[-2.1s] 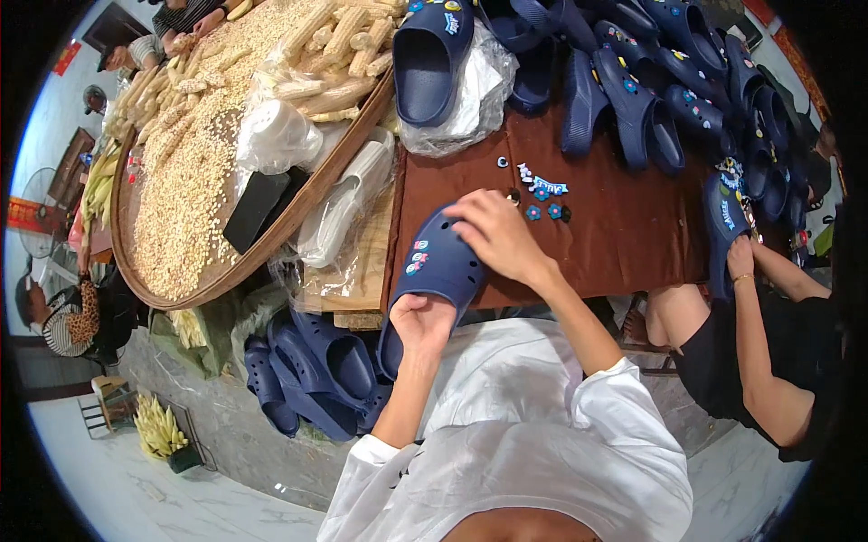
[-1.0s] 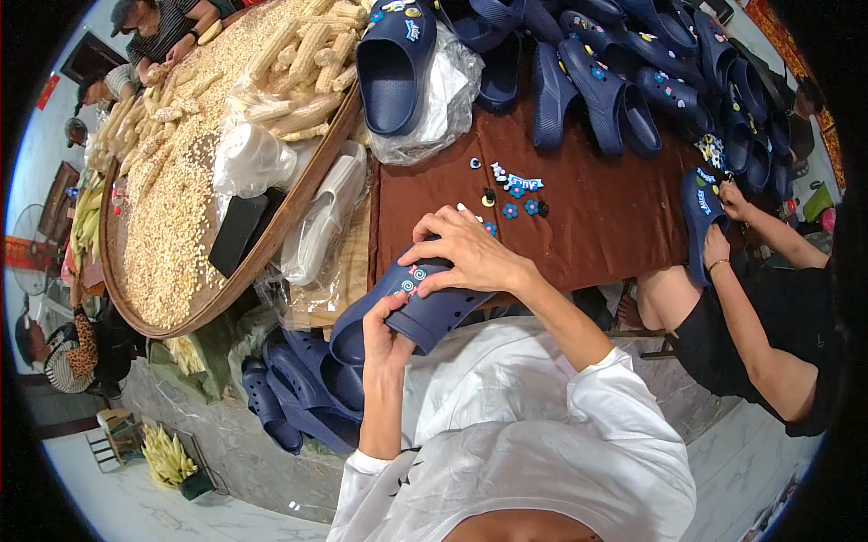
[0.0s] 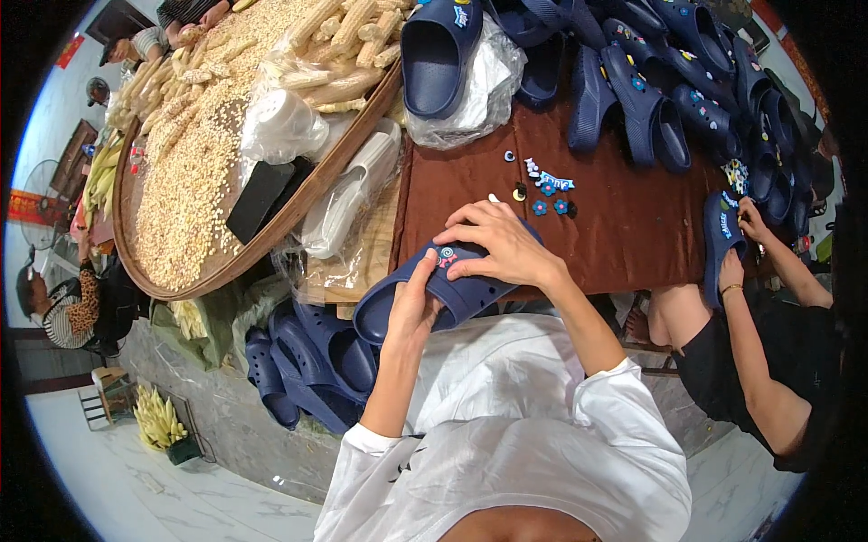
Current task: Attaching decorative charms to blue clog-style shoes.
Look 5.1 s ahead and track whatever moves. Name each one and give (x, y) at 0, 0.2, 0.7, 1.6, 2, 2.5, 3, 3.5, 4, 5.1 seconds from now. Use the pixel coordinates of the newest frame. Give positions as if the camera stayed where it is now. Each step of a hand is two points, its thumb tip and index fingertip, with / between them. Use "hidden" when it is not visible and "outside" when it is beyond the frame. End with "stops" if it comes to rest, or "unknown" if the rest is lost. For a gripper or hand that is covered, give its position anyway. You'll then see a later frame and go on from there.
navy blue clog: (445, 280) (445, 280) (444, 277) (445, 283) (440, 287) (439, 289) (350, 337) (285, 385) (291, 362) (276, 372)
pink candy charm: (446, 253) (447, 251) (487, 203) hidden hidden hidden hidden hidden hidden hidden
pink candy charm: (425, 264) (425, 264) (425, 264) (412, 265) (421, 248) (431, 228) hidden hidden hidden hidden
left hand: (431, 251)/(443, 251) (434, 254)/(440, 248) (433, 252)/(442, 249) (423, 246)/(446, 270) (435, 244)/(454, 255) (442, 254)/(456, 258) (314, 349)/(327, 341) (268, 408)/(271, 402) (265, 383)/(272, 371) (395, 173)/(395, 147)
right hand: (450, 278)/(445, 244) (448, 271)/(444, 248) (480, 207)/(482, 201) (442, 258)/(442, 245) (443, 248)/(445, 242) (474, 195)/(469, 198) (549, 189)/(547, 175) outside outside (657, 366)/(644, 363)

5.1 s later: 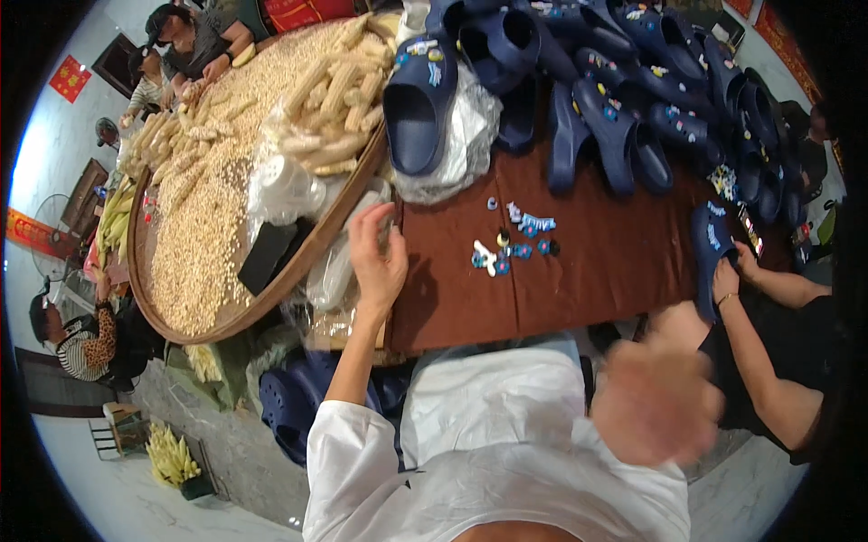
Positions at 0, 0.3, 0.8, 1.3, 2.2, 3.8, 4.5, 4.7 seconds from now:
navy blue clog: (419, 106) (419, 106) (430, 91) (435, 135) (443, 284) (455, 289) (449, 297) (444, 297)
blue lettering charm: (435, 75) (435, 75) (435, 75) (435, 75) (473, 275) hidden hidden hidden
white cartoon dog charm: (422, 47) (422, 47) (422, 47) (422, 47) (422, 47) (422, 47) (473, 243) (467, 245)
left hand: (391, 230)/(390, 206) (443, 162)/(431, 137) (452, 124)/(435, 108) (455, 156)/(444, 153) (461, 287)/(467, 287) (434, 290)/(444, 263) (435, 279)/(453, 263) (466, 283)/(461, 260)
right hand: (614, 393)/(601, 391) (490, 289)/(486, 275) (498, 269)/(491, 257) (507, 269)/(502, 255) (474, 277)/(486, 275) (480, 246)/(493, 243) (467, 250)/(478, 225) (456, 255)/(469, 231)

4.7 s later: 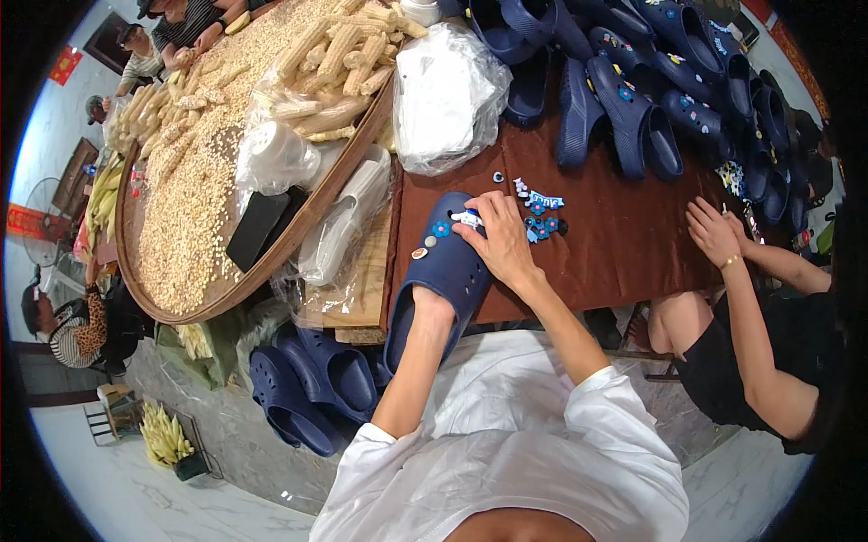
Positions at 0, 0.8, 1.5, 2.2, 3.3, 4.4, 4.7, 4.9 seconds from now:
navy blue clog: (442, 274) (449, 272) (440, 279) (439, 279) (448, 275) (447, 281) (434, 291) (437, 283)
round orange and white charm: (419, 252) (419, 252) (419, 252) (419, 252) (510, 217) hidden hidden hidden
left hand: (464, 258)/(460, 234) (427, 252)/(450, 231) (426, 254)/(446, 235) (403, 265)/(429, 255) (410, 265)/(434, 252) (427, 254)/(447, 242) (436, 257)/(460, 242) (443, 272)/(456, 267)
right hand: (456, 229)/(470, 203) (509, 210)/(519, 202) (447, 234)/(456, 223) (457, 239)/(459, 225) (515, 207)/(515, 208) (481, 205)/(478, 207) (537, 228)/(538, 216) (535, 237)/(539, 223)

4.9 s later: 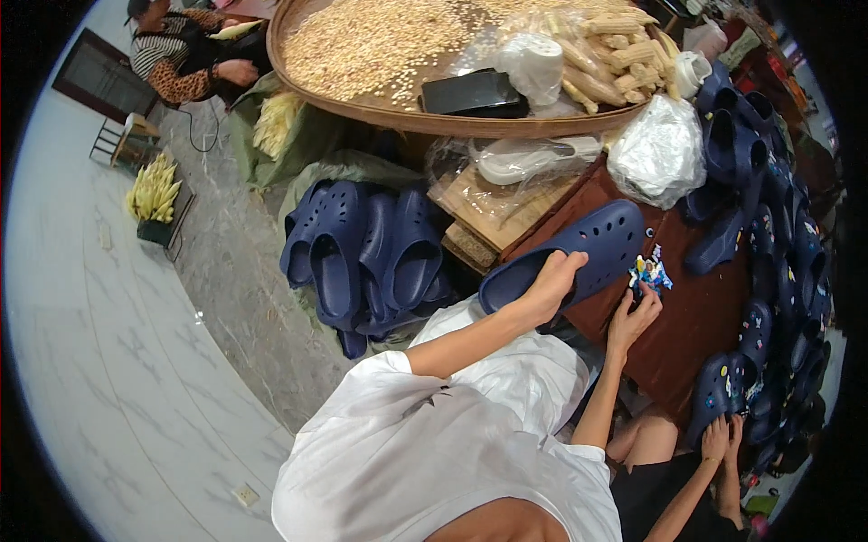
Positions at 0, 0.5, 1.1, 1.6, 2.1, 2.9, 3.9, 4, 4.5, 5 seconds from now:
navy blue clog: (572, 260) (402, 241) (383, 237) (396, 233) (427, 234) stops
navy blue clog: (716, 241) (716, 241) (716, 241) (716, 244) (714, 252) (591, 271) (582, 276) stops
yellow heart charm: hidden hidden hidden (740, 238) (740, 238) (740, 238) (567, 234) (566, 234) (570, 232) hidden
left hand: (579, 257)/(584, 262) (354, 250)/(375, 235) (352, 222)/(360, 223) (375, 254)/(356, 234) (503, 259)/(514, 255) (562, 231)/(568, 226) (583, 238)/(567, 223) (582, 238)/(567, 223) (581, 235)/(575, 222) (573, 235)/(574, 224)
right hand: (632, 292)/(642, 285) (628, 293)/(638, 285) (620, 292)/(633, 286) (680, 263)/(702, 272) (682, 266)/(696, 274) (537, 340)/(549, 327) (613, 243)/(621, 250) (613, 243)/(622, 250) (624, 255)/(624, 259) (627, 242)/(638, 239)

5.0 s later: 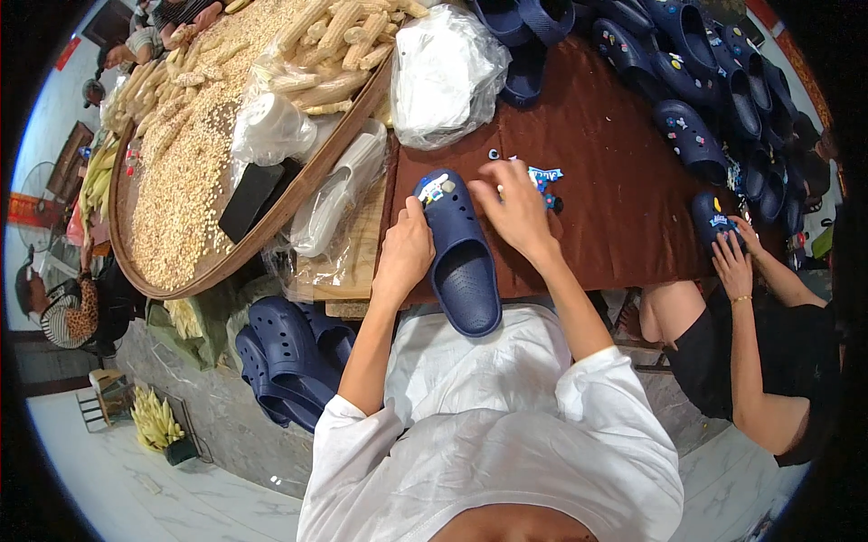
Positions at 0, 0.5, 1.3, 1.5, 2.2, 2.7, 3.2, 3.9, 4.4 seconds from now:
white cartoon dog charm: (433, 188) (446, 181) (467, 171) (517, 172) hidden hidden hidden hidden hidden
yellow heart charm: hidden hidden hidden hidden (412, 229) (478, 167) hidden hidden (490, 174)
left hand: (423, 224)/(415, 215) (420, 223)/(418, 211) (434, 219)/(417, 222) (416, 217)/(410, 215) (405, 221)/(407, 217) (467, 154)/(471, 150) (454, 184)/(448, 176) (416, 231)/(407, 222) (420, 227)/(424, 221)
right hand: (474, 187)/(485, 171) (428, 197)/(431, 179) (449, 167)/(465, 167) (500, 167)/(513, 167) (434, 176)/(456, 159) (443, 189)/(456, 174) (443, 182)/(458, 169) (459, 172)/(464, 173) (504, 183)/(513, 176)

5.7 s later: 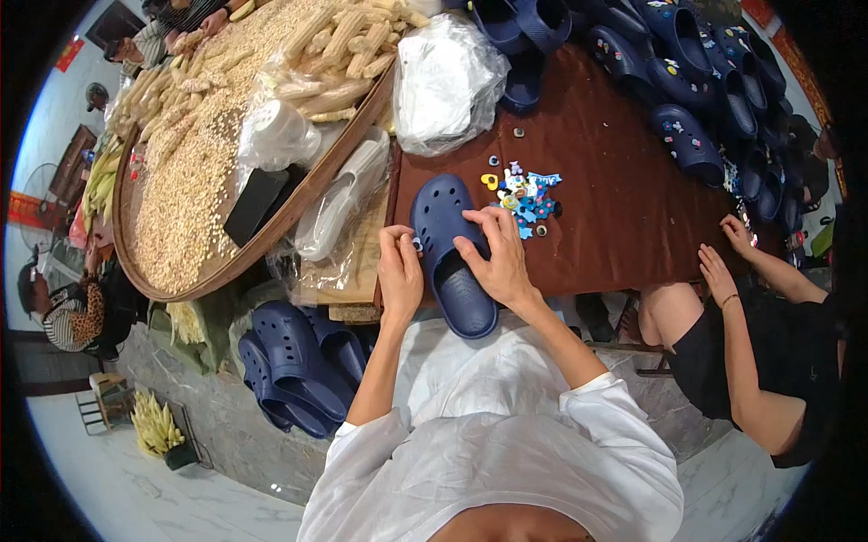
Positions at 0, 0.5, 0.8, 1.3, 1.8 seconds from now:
navy blue clog: (454, 255) (458, 254) (455, 253) (458, 254) (441, 239)
left hand: (405, 234)/(407, 231) (436, 227)/(432, 214) (447, 275)/(432, 245) (443, 273)/(431, 241) (418, 265)/(406, 229)
right hand: (457, 242)/(470, 214) (508, 199)/(508, 187) (530, 165)/(530, 151) (527, 141)/(522, 140) (488, 258)/(498, 221)

